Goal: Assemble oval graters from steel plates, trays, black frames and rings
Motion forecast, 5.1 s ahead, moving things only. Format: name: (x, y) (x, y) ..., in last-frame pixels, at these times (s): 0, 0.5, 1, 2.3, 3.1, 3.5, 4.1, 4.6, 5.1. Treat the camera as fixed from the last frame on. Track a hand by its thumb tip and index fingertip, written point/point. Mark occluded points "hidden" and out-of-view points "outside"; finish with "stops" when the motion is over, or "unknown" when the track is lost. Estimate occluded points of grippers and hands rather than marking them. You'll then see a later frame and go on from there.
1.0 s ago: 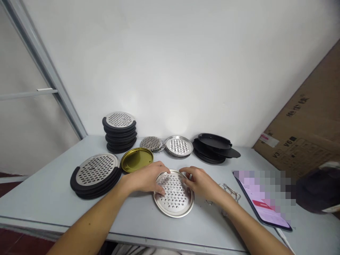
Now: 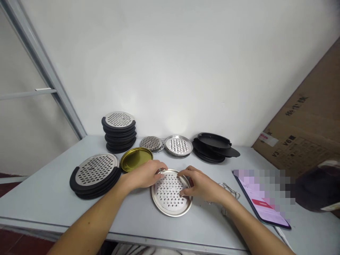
left hand: (165, 176)/(169, 171) (161, 172)/(165, 173) (163, 172)/(166, 172) (159, 167)/(163, 169) (174, 195)/(177, 188) (173, 195)/(177, 187) (167, 172)/(169, 173) (166, 170)/(170, 171) (165, 169)/(170, 170)
right hand: (182, 193)/(178, 177) (182, 193)/(178, 177) (182, 193)/(177, 177) (183, 193)/(179, 181) (183, 193)/(180, 181) (184, 178)/(182, 174) (186, 156)/(182, 153) (187, 155)/(183, 155) (188, 155)/(185, 157)

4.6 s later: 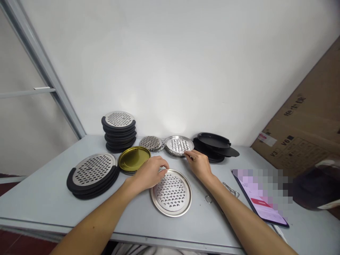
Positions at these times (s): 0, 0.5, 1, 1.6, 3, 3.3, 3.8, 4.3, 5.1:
slotted steel lid: (179, 145) (180, 145) (179, 142) (180, 153) (170, 189) (173, 188) stops
left hand: (166, 170)/(170, 170) (165, 169)/(170, 170) (166, 170)/(169, 169) (165, 155)/(161, 149) (157, 191)/(161, 175) (161, 190)/(163, 173) (160, 190)/(163, 173) (158, 213)/(166, 172) (163, 223)/(175, 170)
right hand: (187, 155)/(183, 155) (188, 155)/(185, 157) (188, 153)/(185, 153) (199, 158)/(199, 159) (181, 183)/(179, 178) (184, 183)/(182, 177) (187, 194)/(182, 172) (195, 214)/(180, 171) (192, 213)/(175, 171)

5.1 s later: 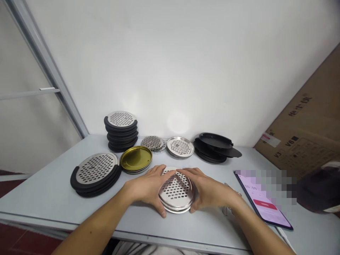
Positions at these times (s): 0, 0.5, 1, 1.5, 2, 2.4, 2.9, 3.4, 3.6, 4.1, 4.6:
left hand: (165, 222)/(177, 170) (166, 218)/(176, 172) (173, 208)/(178, 175) (173, 216)/(177, 174) (175, 211)/(178, 175) (178, 213)/(180, 175) (178, 197)/(178, 168) (174, 180)/(173, 166) (168, 172)/(167, 163) (168, 173)/(168, 167) (177, 185)/(175, 164)
right hand: (194, 213)/(176, 171) (194, 213)/(178, 173) (191, 211)/(176, 174) (190, 216)/(176, 174) (190, 212)/(176, 172) (191, 215)/(175, 174) (189, 211)/(177, 171) (183, 190)/(178, 168) (185, 180)/(182, 166) (185, 179)/(182, 167) (185, 173)/(183, 167)

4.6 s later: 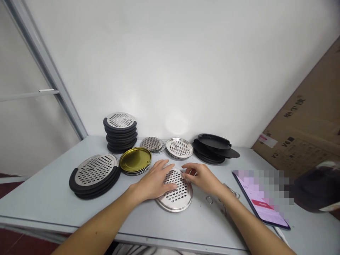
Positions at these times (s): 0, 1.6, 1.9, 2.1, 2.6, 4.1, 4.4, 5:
slotted steel lid: (174, 189) (174, 190) (174, 190) (174, 190) (173, 189) (173, 193) (173, 194) (193, 171)
black plastic frame: (215, 141) (215, 141) (214, 141) (214, 141) (208, 143) (168, 169) (169, 170) (169, 185)
left hand: (176, 186)/(174, 165) (176, 188)/(173, 167) (176, 188)/(173, 167) (176, 187)/(173, 167) (173, 174)/(174, 164) (158, 155)/(158, 149) (160, 156)/(160, 151) (162, 167)/(163, 164)
right hand: (184, 174)/(181, 168) (198, 148)/(206, 139) unknown

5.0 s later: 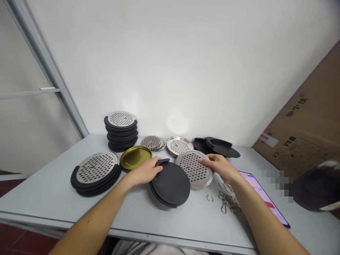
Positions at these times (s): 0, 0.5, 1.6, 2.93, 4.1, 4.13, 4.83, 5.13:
metal tray with white underside: hidden (194, 166) (185, 178) (179, 187) (171, 188) stops
left hand: (163, 166)/(164, 163) (162, 170)/(162, 169) (165, 172)/(162, 167) (153, 208)/(168, 168) stops
right hand: (199, 159)/(201, 163) (198, 160)/(198, 156) (186, 180)/(182, 170) (199, 205)/(183, 172) (187, 205)/(175, 168) (187, 205)/(175, 168) (187, 206)/(174, 169) (186, 202)/(175, 169)

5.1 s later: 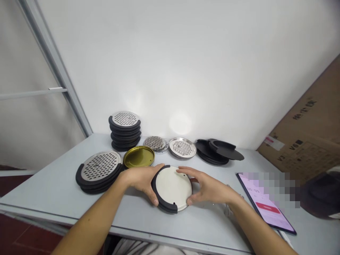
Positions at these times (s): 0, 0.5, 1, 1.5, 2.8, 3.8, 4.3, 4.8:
black plastic frame: (172, 190) (172, 189) (173, 189) (174, 184) (177, 198) (178, 200) stops
left hand: (154, 206)/(169, 168) (166, 178)/(162, 171) (167, 174)/(159, 174) (173, 172)/(167, 167) (179, 174)/(180, 170) (176, 176)/(179, 174) (175, 176)/(176, 175) (174, 176)/(175, 175)
right hand: (188, 203)/(177, 170) (188, 179)/(185, 170) (187, 178)/(182, 173) (193, 184)/(185, 173) (188, 180)/(186, 175) (184, 177)/(182, 177) stops

